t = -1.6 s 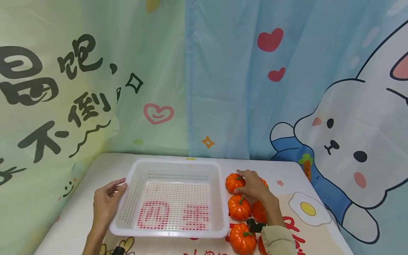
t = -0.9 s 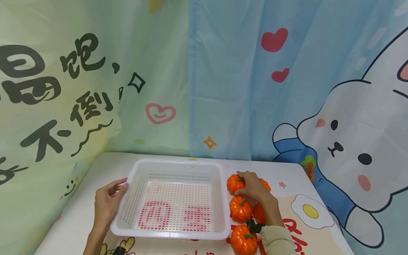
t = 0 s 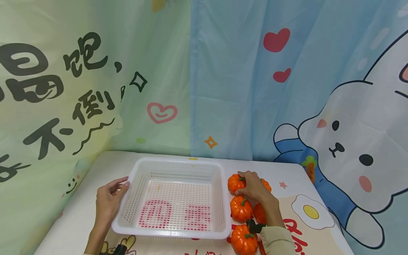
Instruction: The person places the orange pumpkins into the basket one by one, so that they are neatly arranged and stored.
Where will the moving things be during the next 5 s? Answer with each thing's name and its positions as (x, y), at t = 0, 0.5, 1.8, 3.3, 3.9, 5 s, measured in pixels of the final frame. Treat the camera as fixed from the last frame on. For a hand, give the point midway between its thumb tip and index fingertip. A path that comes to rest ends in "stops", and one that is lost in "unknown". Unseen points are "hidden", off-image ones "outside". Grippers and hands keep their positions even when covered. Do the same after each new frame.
small orange pumpkin: (237, 184) (239, 183) (242, 181) (237, 181) (230, 182) (219, 186)
right hand: (240, 181) (241, 180) (246, 179) (241, 179) (234, 180) (223, 184)

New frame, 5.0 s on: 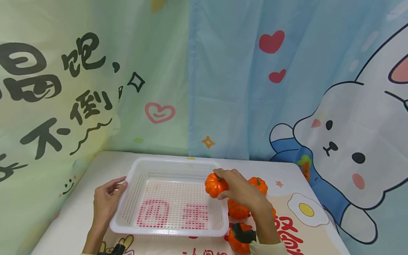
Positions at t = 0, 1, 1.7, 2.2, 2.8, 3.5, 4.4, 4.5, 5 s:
small orange pumpkin: (216, 185) (201, 193) (190, 198) (182, 202) (171, 205) (162, 208) (152, 213) (151, 213) (147, 214)
right hand: (220, 183) (205, 190) (195, 195) (187, 199) (177, 203) (169, 206) (159, 212) (158, 212) (155, 212)

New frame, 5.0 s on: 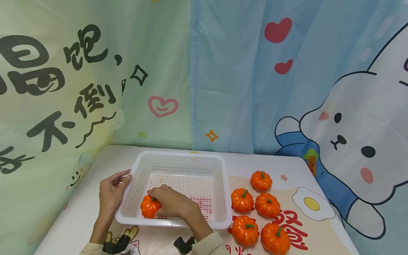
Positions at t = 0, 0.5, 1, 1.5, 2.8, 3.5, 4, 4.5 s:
right hand: (159, 205) (157, 206) (156, 206) (155, 207) (160, 199) (176, 185) (192, 178) (208, 171)

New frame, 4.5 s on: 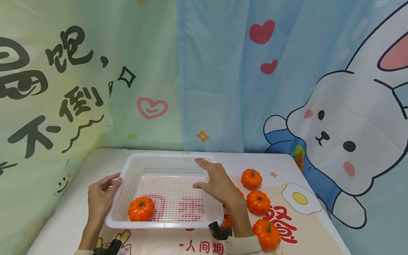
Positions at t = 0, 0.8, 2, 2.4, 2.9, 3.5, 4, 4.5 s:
right hand: (199, 171) (225, 168) (246, 171) (250, 171) (254, 173) (257, 176) stops

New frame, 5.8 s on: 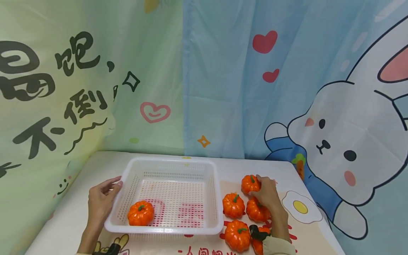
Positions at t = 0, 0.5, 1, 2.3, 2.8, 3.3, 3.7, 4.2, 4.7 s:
small orange pumpkin: (251, 185) (249, 183) (249, 182) (242, 178) (237, 177) (230, 177) (223, 176) (216, 177) (207, 178)
right hand: (256, 182) (255, 180) (254, 180) (247, 176) (242, 175) (237, 174) (230, 174) (223, 174) (213, 175)

